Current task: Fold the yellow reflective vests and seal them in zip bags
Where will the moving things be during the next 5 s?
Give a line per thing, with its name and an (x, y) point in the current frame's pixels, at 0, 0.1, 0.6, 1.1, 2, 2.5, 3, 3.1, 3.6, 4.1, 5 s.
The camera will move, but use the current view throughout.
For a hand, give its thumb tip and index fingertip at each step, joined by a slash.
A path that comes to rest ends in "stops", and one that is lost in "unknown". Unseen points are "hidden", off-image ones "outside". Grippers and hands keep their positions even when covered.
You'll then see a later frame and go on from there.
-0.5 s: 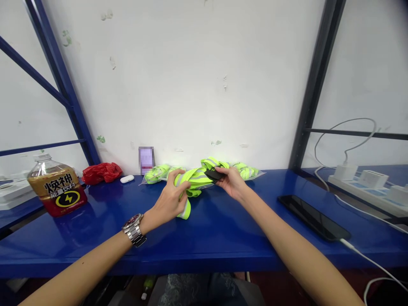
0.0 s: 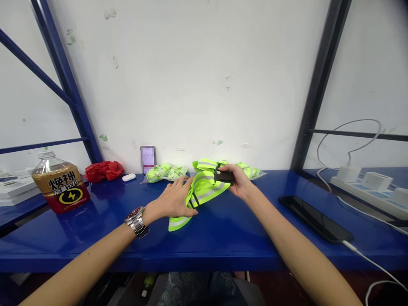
yellow reflective strap vest with black buckle: (204, 187) (203, 185) (206, 155) (202, 177) (199, 182) (199, 182) (200, 182) (200, 181) stops
left hand: (197, 212)/(197, 182) (197, 212)/(200, 179) (193, 160)/(197, 149) (204, 180)/(201, 176) (198, 202)/(200, 188) (198, 204)/(202, 189) (196, 201)/(199, 186) (196, 200)/(199, 185) (195, 195)/(194, 178) (196, 197)/(197, 178) (206, 201)/(205, 186)
right hand: (220, 170)/(219, 167) (219, 170)/(218, 167) (224, 163)/(223, 160) (209, 184)/(209, 182) (205, 203)/(202, 192) (209, 201)/(205, 196) (211, 200)/(204, 183) (212, 198)/(204, 182) (218, 188)/(212, 172) (214, 194)/(207, 178) (212, 191)/(209, 175)

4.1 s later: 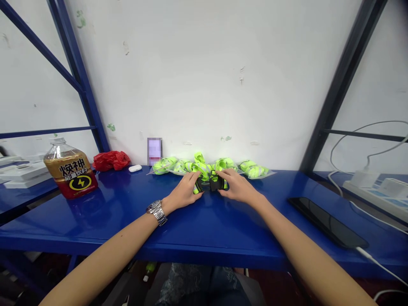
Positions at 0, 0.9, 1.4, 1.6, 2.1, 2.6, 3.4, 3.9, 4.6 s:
yellow reflective strap vest with black buckle: (207, 175) (209, 174) (211, 169) (211, 168) (211, 167) (210, 170) (210, 169) (206, 164) (207, 169)
left hand: (202, 192)/(204, 173) (213, 197)/(213, 181) (222, 187)/(219, 178) (220, 172)/(219, 181) (218, 173)/(214, 169) unknown
right hand: (221, 190)/(214, 174) (219, 187)/(216, 170) (223, 179)/(223, 165) (222, 176)/(223, 164) (222, 175)/(223, 166) (218, 179)/(219, 166) (218, 180)/(218, 167) (208, 178)/(203, 174) (221, 161)/(217, 159)

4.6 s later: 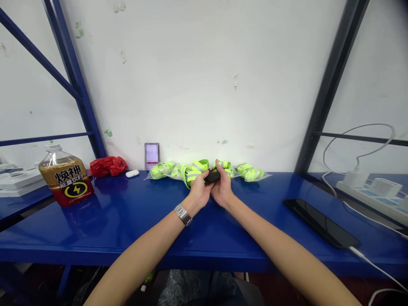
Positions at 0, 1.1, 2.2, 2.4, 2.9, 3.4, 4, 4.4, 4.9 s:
yellow reflective strap vest with black buckle: (204, 173) (206, 182) (201, 186) (201, 186) (201, 187) (203, 189) (205, 193) stops
left hand: (209, 172)/(207, 169) (200, 184)/(203, 180) (210, 195)/(211, 200) (218, 200)/(215, 201) (216, 204)/(210, 205) (207, 203)/(207, 207) (207, 203)/(205, 208) (206, 203)/(205, 203) (206, 203)/(210, 201)
right hand: (218, 165)/(213, 163) (218, 185)/(218, 180) (197, 214)/(202, 208) (194, 225)/(197, 204) (203, 228)/(206, 221) (210, 207)/(222, 209) (198, 193)/(196, 176) (204, 187)/(195, 173) (205, 178)/(201, 171)

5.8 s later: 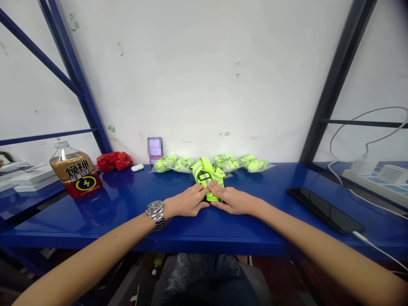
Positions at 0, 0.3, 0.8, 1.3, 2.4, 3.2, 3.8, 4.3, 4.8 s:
left hand: (209, 206)/(212, 194) (205, 196)/(211, 194) (205, 191)/(208, 192) (205, 190)/(206, 188) (206, 193)/(206, 184) (203, 188)/(204, 181) (210, 202)/(210, 188) (209, 201)/(206, 190) (207, 197)/(204, 195)
right hand: (214, 205)/(206, 188) (213, 201)/(206, 186) (212, 192)/(208, 190) (212, 189)/(212, 182) (214, 188)/(214, 185) (214, 188)/(213, 186) (212, 188)/(212, 188) (210, 197)/(215, 191) (213, 195)/(217, 190)

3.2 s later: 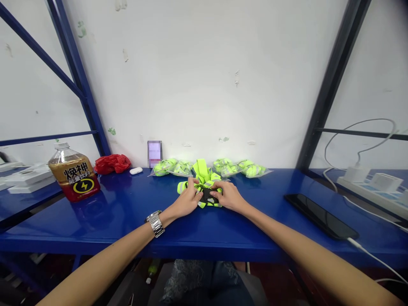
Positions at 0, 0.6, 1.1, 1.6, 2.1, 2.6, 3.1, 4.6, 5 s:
left hand: (201, 192)/(202, 186) (208, 207)/(208, 193) (207, 206)/(204, 195) (205, 202)/(202, 199) (192, 204)/(200, 201) (203, 198)/(206, 194) (206, 193)/(208, 189) (202, 188)/(202, 189) (197, 179)/(199, 179)
right hand: (212, 193)/(211, 191) (210, 193)/(210, 192) (208, 202)/(213, 196) (211, 199)/(215, 195) (210, 199)/(220, 207) (212, 192)/(213, 188) (209, 206)/(211, 196) (212, 186)/(210, 187) (210, 178)/(206, 175)

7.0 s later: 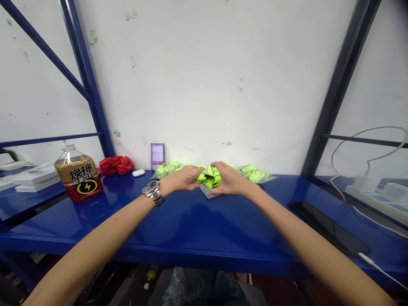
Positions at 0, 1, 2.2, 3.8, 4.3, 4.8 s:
yellow reflective strap vest with black buckle: (209, 178) (216, 175) (217, 177) (223, 179) (217, 177) (219, 183)
left hand: (199, 184)/(204, 175) (221, 166)/(213, 156) (211, 163)/(210, 157) (215, 169)/(221, 174) (215, 170)/(211, 167) (222, 179)/(223, 167)
right hand: (209, 193)/(209, 166) (218, 175)/(219, 177) (212, 185)/(212, 172) (219, 187)/(226, 173) (221, 186)/(224, 164) (226, 179)/(218, 177)

